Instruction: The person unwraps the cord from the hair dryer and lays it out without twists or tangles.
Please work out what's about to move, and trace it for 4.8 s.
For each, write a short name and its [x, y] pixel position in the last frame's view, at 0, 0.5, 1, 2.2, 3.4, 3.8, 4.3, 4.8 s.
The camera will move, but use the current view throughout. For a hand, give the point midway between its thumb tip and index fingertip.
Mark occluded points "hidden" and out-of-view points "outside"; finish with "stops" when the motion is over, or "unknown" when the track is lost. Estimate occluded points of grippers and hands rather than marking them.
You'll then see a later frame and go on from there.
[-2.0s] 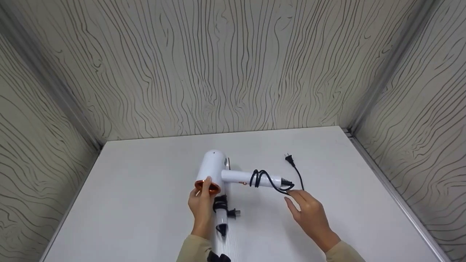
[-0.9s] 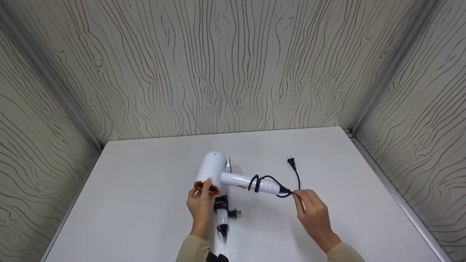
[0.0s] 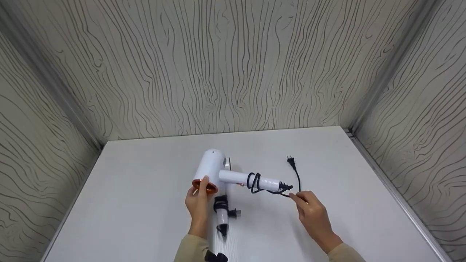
right hand: [298, 204] [293, 212] [284, 224] [289, 224] [284, 221] [281, 217] [274, 211] [273, 211]

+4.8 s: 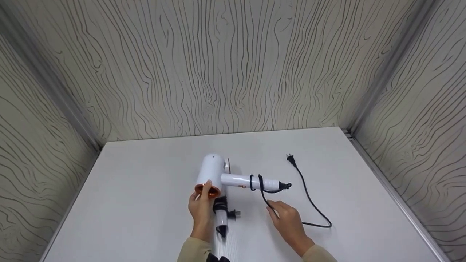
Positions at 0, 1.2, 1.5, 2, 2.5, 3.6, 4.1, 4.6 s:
right hand: [273, 211] [281, 216] [284, 214] [289, 208] [294, 202] [295, 205] [291, 214] [285, 223]

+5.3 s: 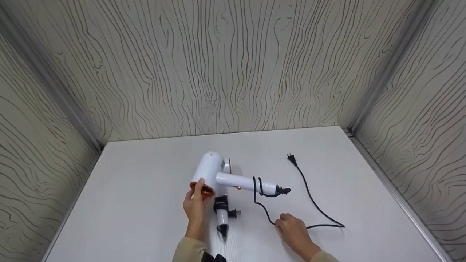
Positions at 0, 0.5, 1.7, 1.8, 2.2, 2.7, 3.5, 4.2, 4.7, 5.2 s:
right hand: [283, 232] [286, 225] [284, 228] [284, 228] [282, 228] [280, 223] [271, 217] [265, 219] [266, 222] [268, 222]

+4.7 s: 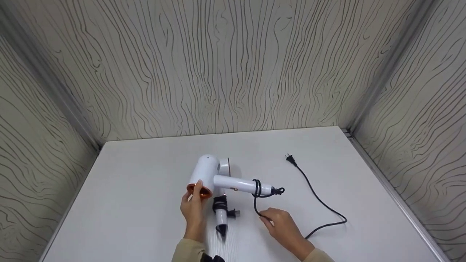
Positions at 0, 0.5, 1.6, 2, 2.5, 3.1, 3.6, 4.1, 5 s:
right hand: [264, 222] [267, 222] [278, 210] [282, 205] [287, 200] [290, 201] [292, 205] [289, 215] [280, 232]

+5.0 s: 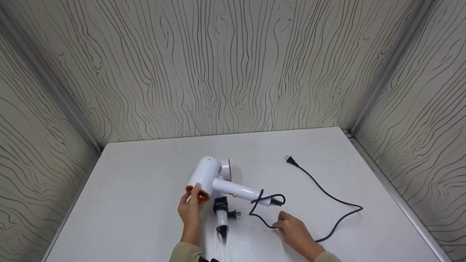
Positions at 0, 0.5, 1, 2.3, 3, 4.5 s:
right hand: [280, 234] [280, 239] [280, 239] [279, 235] [274, 228] [258, 221]

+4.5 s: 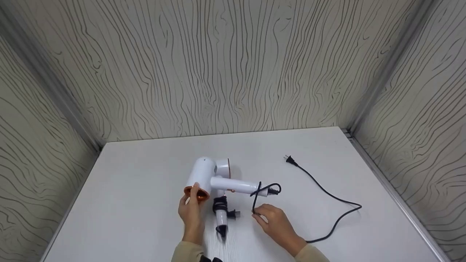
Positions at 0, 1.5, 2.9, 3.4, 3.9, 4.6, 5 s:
right hand: [258, 221] [275, 209] [282, 211] [279, 218] [276, 222] [278, 233] [276, 233]

